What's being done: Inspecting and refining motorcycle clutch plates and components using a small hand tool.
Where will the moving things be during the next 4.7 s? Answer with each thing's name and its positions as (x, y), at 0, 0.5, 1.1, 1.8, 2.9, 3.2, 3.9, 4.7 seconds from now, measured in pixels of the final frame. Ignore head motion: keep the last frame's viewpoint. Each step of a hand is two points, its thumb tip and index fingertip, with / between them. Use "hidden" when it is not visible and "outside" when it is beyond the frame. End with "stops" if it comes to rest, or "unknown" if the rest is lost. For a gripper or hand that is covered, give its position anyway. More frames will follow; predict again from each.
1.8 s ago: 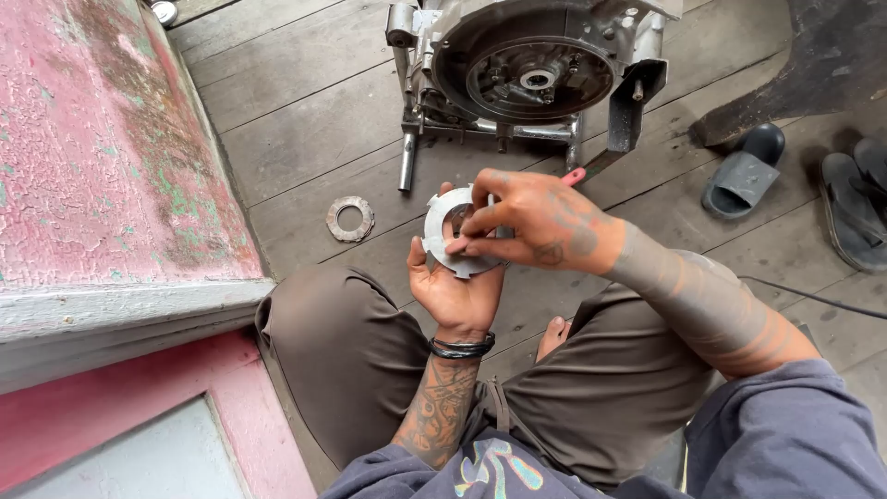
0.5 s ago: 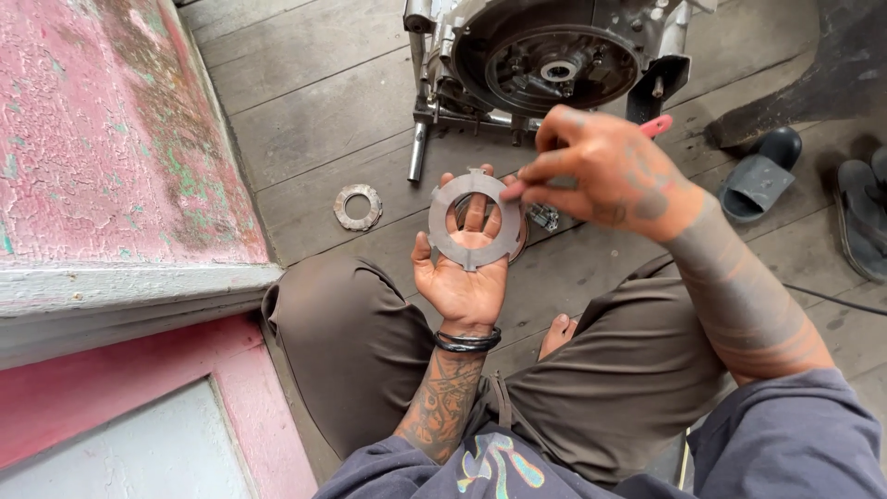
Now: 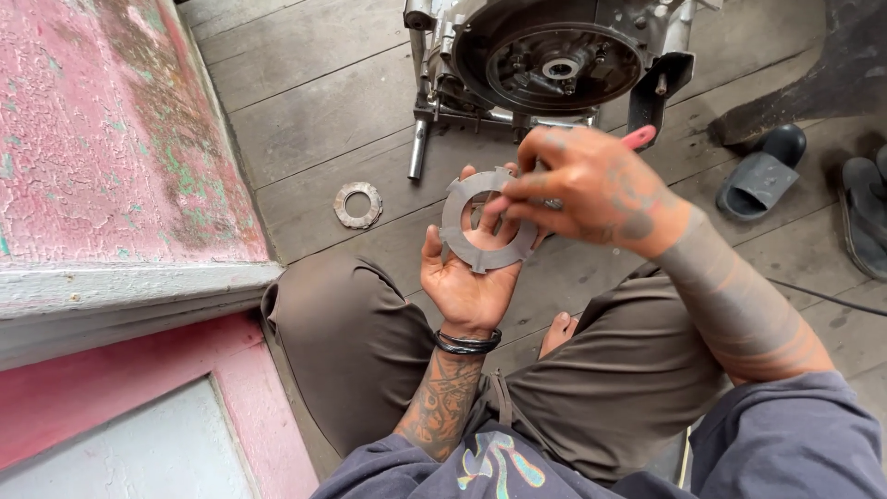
silver tabbed clutch plate: (489, 220) (505, 230) (517, 237) (508, 229) (492, 219) (484, 217) (468, 220) (475, 217)
small pink-handled brush: (570, 172) (577, 150) (559, 173) (541, 191) (546, 211) (552, 199) (576, 197) (576, 190)
left hand: (436, 228)/(469, 167) (452, 233)/(490, 180) (460, 230)/(502, 194) (450, 231)/(485, 204) (435, 218)/(478, 178) (428, 221)/(467, 179) (405, 228)/(436, 175) (420, 232)/(445, 174)
right hand: (504, 207)/(512, 192) (508, 177)/(509, 160) (499, 197)/(495, 182) (483, 217)/(488, 208) (497, 255)/(483, 246) (497, 238)/(493, 225) (523, 240)/(522, 225) (516, 235)/(523, 220)

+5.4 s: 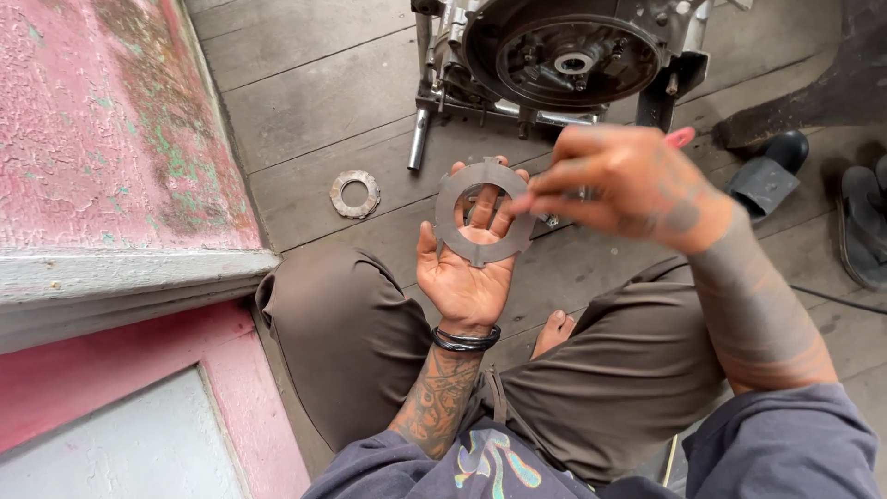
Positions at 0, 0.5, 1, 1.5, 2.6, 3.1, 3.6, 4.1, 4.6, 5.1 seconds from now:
silver tabbed clutch plate: (484, 212) (509, 222) (516, 226) (519, 229) (522, 241) (524, 244) (522, 243) (519, 242) (514, 235) (502, 224)
small pink-handled brush: (601, 171) (597, 170) (605, 158) (605, 146) (580, 170) (565, 195) (549, 215) (555, 199) (554, 190) (564, 208)
left hand: (430, 224)/(459, 166) (452, 225)/(493, 169) (457, 228)/(501, 170) (455, 223)/(511, 191) (460, 225)/(510, 204) (466, 216)/(515, 211) (474, 219)/(528, 211) (463, 212)/(508, 225) (456, 205)/(509, 207) (452, 207)/(511, 170)
right hand: (538, 207)/(533, 191) (532, 200)/(531, 180) (540, 185)/(546, 165) (541, 164)/(547, 149) (514, 198)/(530, 182) (506, 227)/(517, 216) (491, 254)/(505, 240) (498, 239)/(513, 228) (496, 234)/(507, 221) (520, 257)/(511, 244)

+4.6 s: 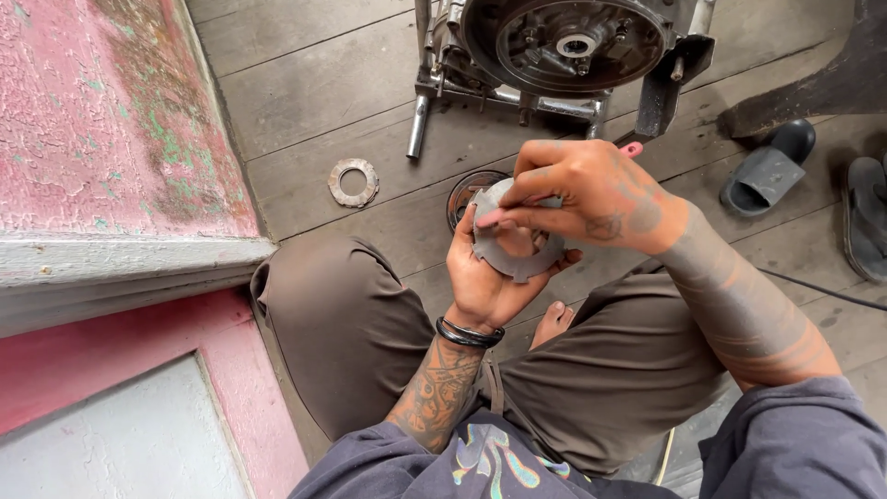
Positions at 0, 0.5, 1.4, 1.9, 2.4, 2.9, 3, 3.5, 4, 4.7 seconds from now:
silver tabbed clutch plate: (518, 230) (506, 219) (498, 216) (480, 213) (477, 215) (479, 217) (478, 217) (501, 228) (505, 224) (522, 237)
small pink-handled brush: (560, 184) (570, 202) (571, 222) (578, 207) (597, 190) (610, 171) (586, 200) (609, 167) (602, 170) (603, 194)
left hand: (460, 199)/(514, 202) (456, 202)/(516, 165) (442, 203)/(498, 161) (419, 210)/(462, 160) (422, 215)/(461, 160) (424, 216)/(461, 162) (414, 217)/(458, 163) (440, 214)/(490, 172) (445, 205)/(501, 174) (464, 209)/(526, 194)
right hand: (501, 228)/(512, 215) (525, 251)/(516, 238) (525, 272)/(525, 266) (522, 256)/(525, 241) (542, 238)/(535, 223) (552, 211)/(554, 198) (528, 248)/(532, 233) (542, 207)/(556, 195) (548, 209)/(555, 195) (560, 243)/(567, 223)

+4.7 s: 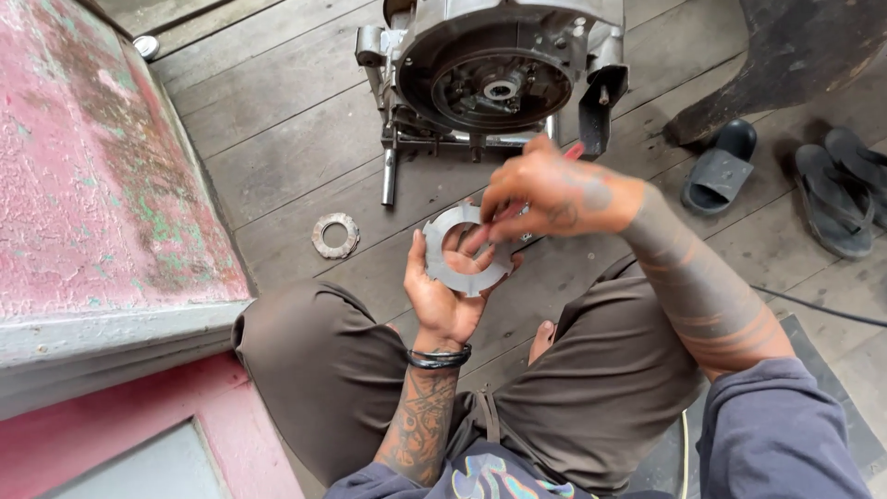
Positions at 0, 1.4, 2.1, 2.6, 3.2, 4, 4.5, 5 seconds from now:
silver tabbed clutch plate: (467, 248) (515, 180) (493, 159) (489, 209) (522, 219) (454, 233) (486, 249) (507, 259)
small pink-handled brush: (524, 198) (560, 115) (525, 93) (544, 94) (576, 128) (548, 158) (558, 186) (544, 194)
left hand: (410, 231)/(464, 209) (474, 133)/(527, 141) (451, 109)/(495, 123) (456, 175)/(511, 167) (470, 207)/(527, 184) (412, 256)/(453, 191) (446, 271)/(482, 206) (469, 291)/(498, 203)
right hand: (495, 247)/(499, 229) (521, 128)/(512, 114) (492, 120)/(483, 110) (511, 112)/(500, 102) (541, 152)/(527, 135) (500, 197)/(481, 174) (519, 208)/(510, 189) (521, 216)/(502, 197)

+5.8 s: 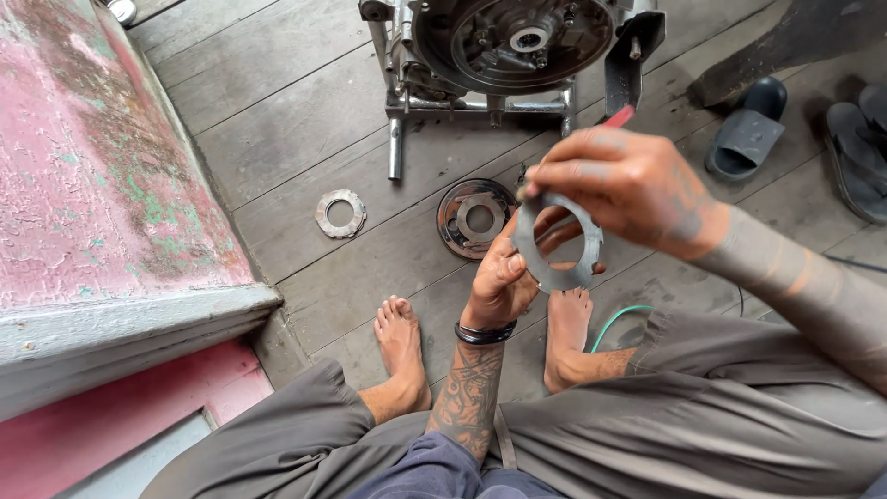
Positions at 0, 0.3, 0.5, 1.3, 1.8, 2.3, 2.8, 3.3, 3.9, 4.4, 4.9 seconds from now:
silver tabbed clutch plate: (559, 238) (554, 234) (549, 238) (544, 227) stops
small pink-handled brush: (577, 154) (586, 145) (563, 170) (575, 174) (578, 168) (583, 154) (567, 181) (589, 161) (590, 158) (587, 177) (583, 196)
left hand: (524, 264)/(545, 190) (514, 250)/(546, 189) (503, 238)/(536, 203) (496, 233)/(523, 209) (509, 237)/(530, 200) (504, 236)/(533, 198) (496, 232)/(515, 227) (502, 227)/(534, 196) (507, 226)/(537, 200) (512, 231)/(537, 202) (509, 239)/(526, 210)
right hand: (554, 187)/(536, 175) (570, 187)/(541, 175) (523, 221)/(517, 212) (539, 229)/(526, 217) (538, 228)/(531, 212) (551, 179)/(541, 181) (536, 219)/(522, 224) (555, 194)/(543, 202) (552, 188)/(542, 194) (550, 200)/(530, 197) (534, 220)/(517, 214)

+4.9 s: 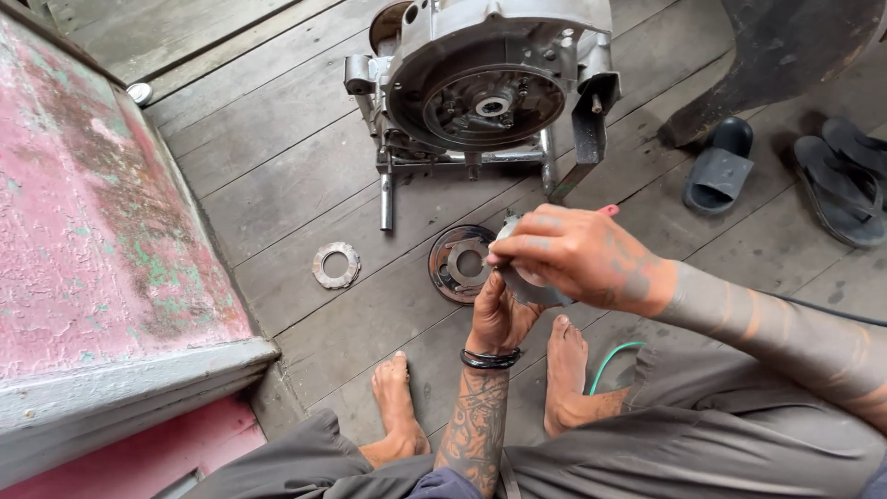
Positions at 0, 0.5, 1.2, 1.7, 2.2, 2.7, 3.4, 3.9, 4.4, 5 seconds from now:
small pink-handled brush: (553, 234) (569, 203) (554, 202) (557, 196) (530, 220) (562, 192) (560, 198) (530, 216) (561, 193) (557, 192)
left hand: (498, 275)/(512, 247) (501, 265)/(525, 228) (487, 263)/(524, 230) (488, 261)/(522, 236) (485, 268)/(515, 253) (493, 262)/(534, 237) (493, 266)/(532, 243) (479, 270)/(507, 259) (491, 273)/(523, 245) (475, 268)/(516, 240)
right hand: (511, 259)/(494, 254) (532, 225)/(521, 219) (526, 234)/(509, 241) (541, 222)/(518, 232) (518, 254)/(498, 264) (541, 217)/(527, 218) (536, 231)/(527, 231) (508, 258)/(501, 265) (533, 225)/(519, 232) (527, 223)/(521, 230)

